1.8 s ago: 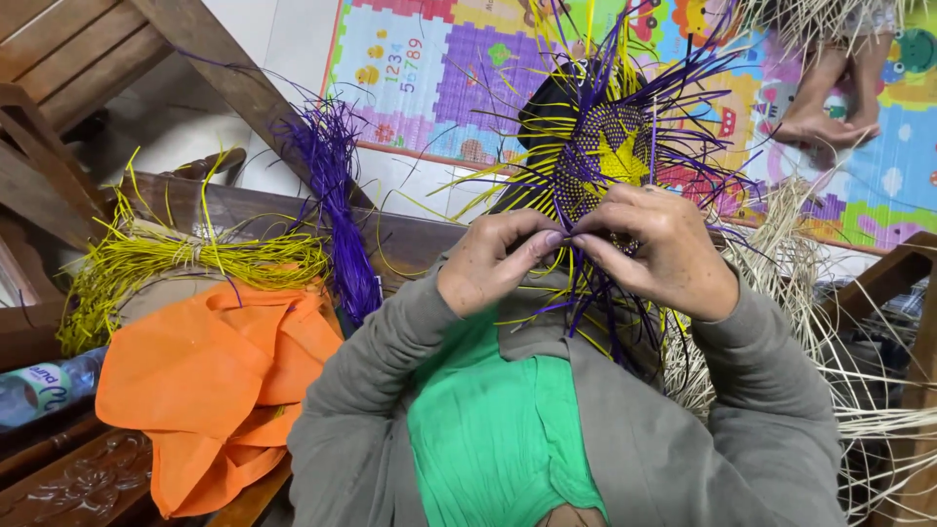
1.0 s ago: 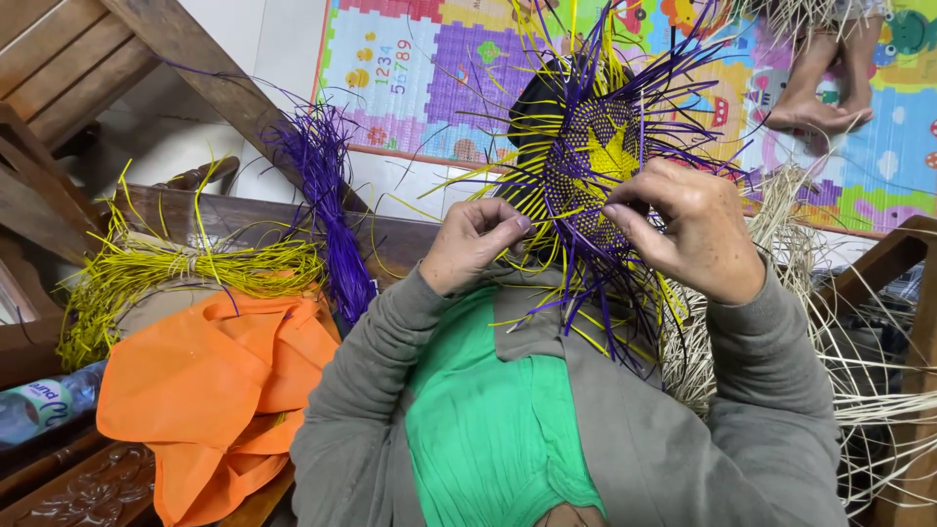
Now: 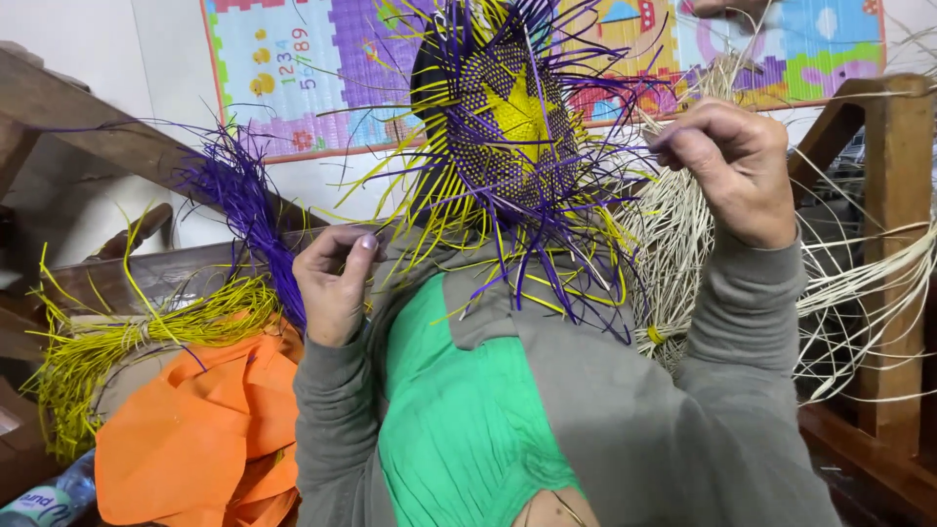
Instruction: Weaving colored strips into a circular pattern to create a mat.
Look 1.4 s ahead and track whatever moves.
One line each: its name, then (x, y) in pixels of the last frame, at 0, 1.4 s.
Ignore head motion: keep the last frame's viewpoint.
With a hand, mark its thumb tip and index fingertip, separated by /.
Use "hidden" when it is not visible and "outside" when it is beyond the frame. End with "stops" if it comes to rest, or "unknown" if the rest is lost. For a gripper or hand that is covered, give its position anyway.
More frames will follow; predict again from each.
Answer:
purple and yellow woven mat: (512, 120) (485, 125)
left hand: (369, 243)/(370, 244) (146, 364)/(154, 370)
right hand: (668, 141)/(657, 143) (536, 218)/(536, 186)

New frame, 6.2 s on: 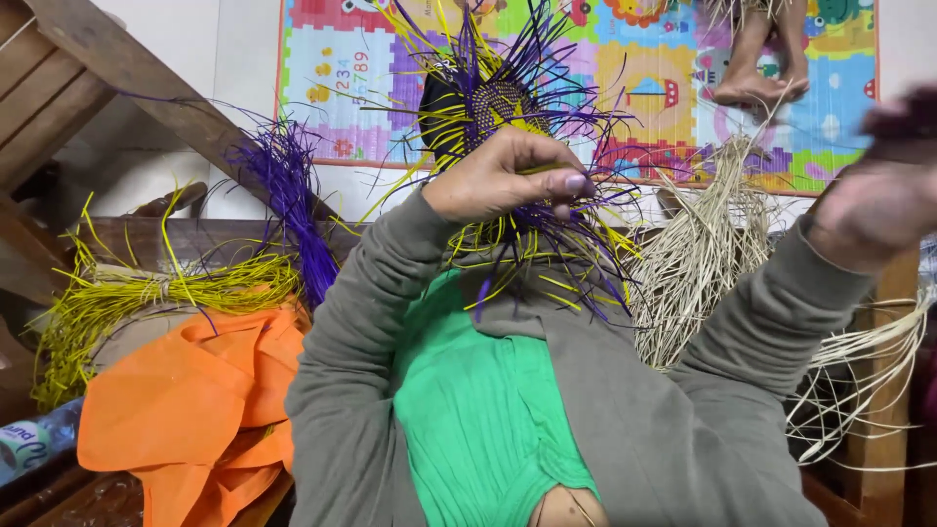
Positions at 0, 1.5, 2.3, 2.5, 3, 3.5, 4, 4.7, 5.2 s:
purple and yellow woven mat: (501, 124) (519, 140) stops
loose yellow and purple strip: hidden (553, 304) (522, 220) (519, 217) (515, 229) (525, 215) (528, 212) (529, 208) (504, 201)
left hand: (575, 185)/(586, 192) (550, 299)/(553, 288) (514, 211)/(515, 208) (499, 203)/(499, 203) (494, 176)/(488, 169) (500, 215)/(505, 216) (500, 208)/(515, 224) (504, 222)/(506, 215) (491, 203)/(493, 203)
right hand: (931, 102)/(898, 62) (560, 258)/(548, 236) (544, 217)/(537, 197) (563, 190)/(558, 183) (546, 235)/(539, 235) (552, 215)/(548, 213) (557, 203)/(554, 206) (562, 201)/(557, 204) (568, 162)/(544, 117)

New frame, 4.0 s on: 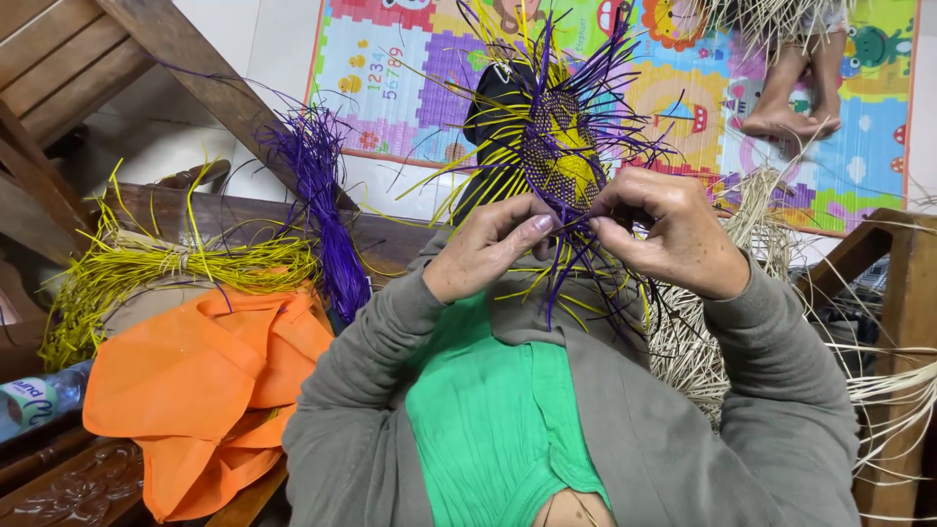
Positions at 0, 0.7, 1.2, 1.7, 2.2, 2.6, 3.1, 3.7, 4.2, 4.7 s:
purple and yellow woven mat: (561, 154) (562, 154) (564, 155) (560, 148) (561, 148) (562, 150) (575, 154) (588, 153) (598, 163) (646, 179)
loose yellow and purple strip: (571, 222) (571, 219) (546, 211) (556, 205) (555, 200) (562, 191) (763, 120) (588, 194) (453, 250) (495, 264)
left hand: (545, 216)/(556, 233) (544, 231)/(546, 225) (533, 211)/(535, 212) (541, 212)/(544, 206) (538, 206)/(540, 204) (535, 183)/(539, 187) (574, 262)/(590, 199) (591, 244)/(592, 243) (577, 276)/(589, 277) (607, 340)/(643, 307)
right hand: (600, 217)/(598, 219) (605, 215)/(600, 218) (616, 179)/(599, 133) (571, 200)/(560, 185) (567, 192)/(563, 191) (588, 187)/(584, 194) (819, 108)/(828, 107) (613, 182)/(604, 169) (563, 235)/(550, 217) (589, 235)/(576, 232)

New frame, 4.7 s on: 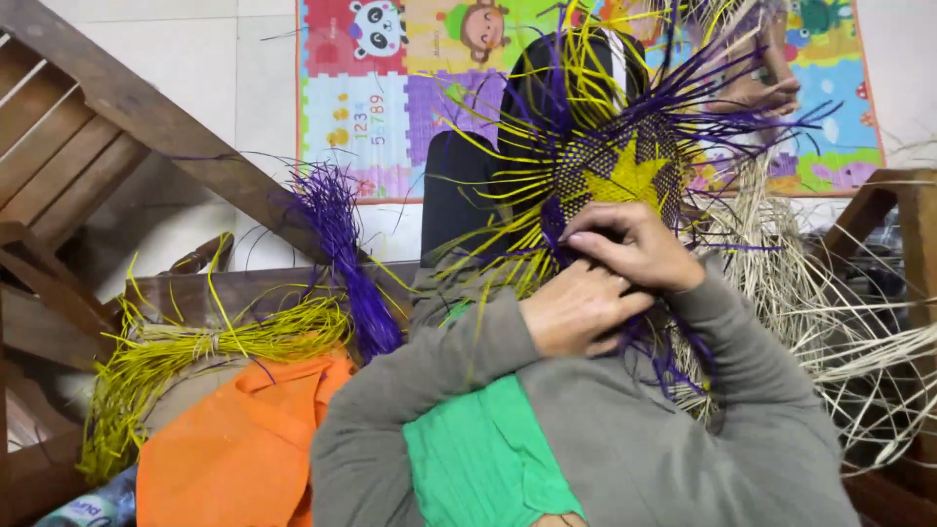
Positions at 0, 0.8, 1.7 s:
loose yellow and purple strip: (490, 285) (547, 251) (549, 219)
left hand: (615, 341)/(644, 303) (536, 225)/(531, 222) (544, 222)/(545, 216)
right hand: (577, 242)/(565, 241) (574, 262)/(563, 258) (584, 210)/(579, 203)

